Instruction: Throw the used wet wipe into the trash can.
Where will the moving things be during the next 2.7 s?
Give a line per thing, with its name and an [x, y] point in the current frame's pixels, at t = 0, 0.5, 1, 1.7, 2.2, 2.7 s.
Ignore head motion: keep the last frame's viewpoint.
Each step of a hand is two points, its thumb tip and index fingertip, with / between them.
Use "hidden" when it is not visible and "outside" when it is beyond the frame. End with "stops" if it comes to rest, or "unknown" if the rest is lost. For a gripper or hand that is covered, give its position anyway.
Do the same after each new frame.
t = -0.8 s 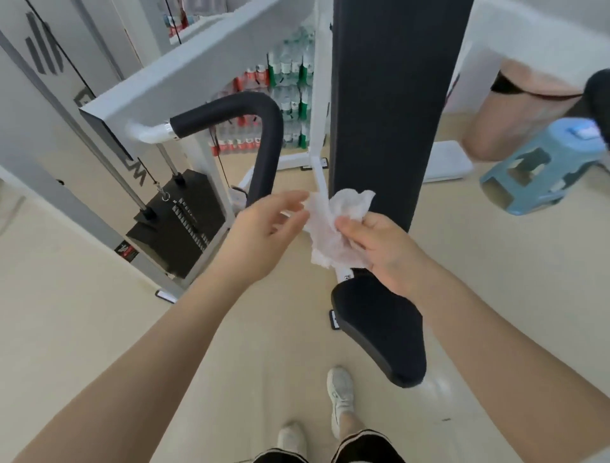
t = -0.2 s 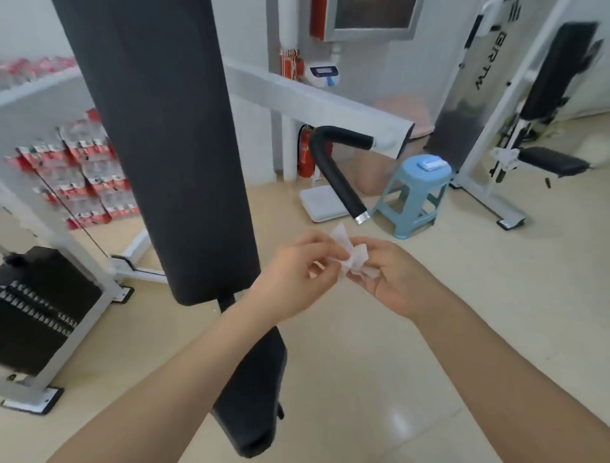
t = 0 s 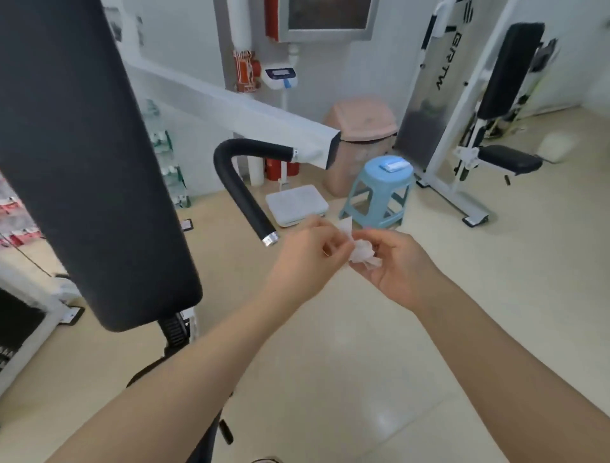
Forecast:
white wet wipe: [358, 248] [429, 163] [409, 110] [385, 94] [376, 113] hidden
pink trash can swing lid: [365, 116] [365, 116] [365, 116] [365, 116] [362, 111] [357, 103]
left hand: [347, 243]/[343, 251] [427, 157]/[427, 155] [411, 105]/[410, 105] [384, 96]/[384, 95] [350, 124]/[352, 120] [354, 118]/[351, 119]
right hand: [360, 234]/[341, 234] [424, 163]/[422, 157] [418, 110]/[414, 105] [386, 95]/[389, 91] [379, 114]/[375, 115] [377, 127]/[377, 129]

